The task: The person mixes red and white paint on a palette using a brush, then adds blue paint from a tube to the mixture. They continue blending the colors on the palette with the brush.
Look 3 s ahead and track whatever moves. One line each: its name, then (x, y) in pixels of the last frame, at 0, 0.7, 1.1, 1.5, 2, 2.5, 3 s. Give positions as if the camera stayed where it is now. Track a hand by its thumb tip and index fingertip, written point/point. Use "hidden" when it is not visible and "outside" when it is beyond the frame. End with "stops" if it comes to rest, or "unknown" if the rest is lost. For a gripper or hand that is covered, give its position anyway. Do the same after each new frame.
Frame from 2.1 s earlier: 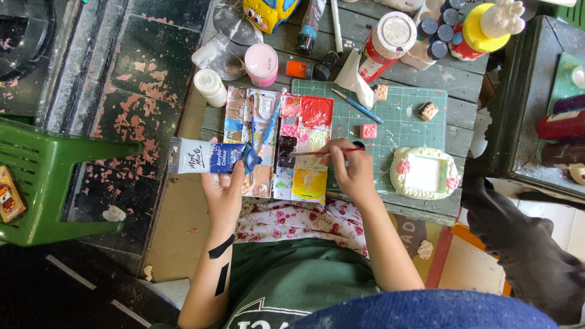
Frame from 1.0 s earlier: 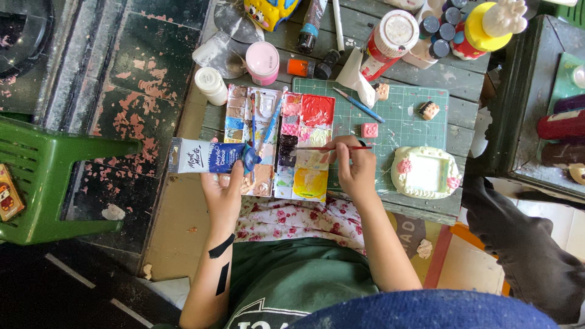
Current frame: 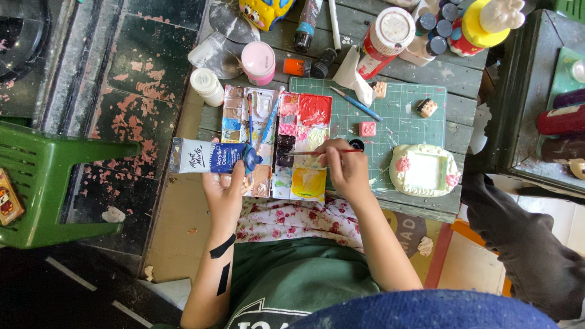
right hand: (332, 146)/(322, 150) (332, 143)/(324, 144) (341, 144)/(329, 147) (342, 153)/(334, 154) (341, 150)/(329, 152) (332, 153)/(324, 154) (340, 148)/(328, 150)

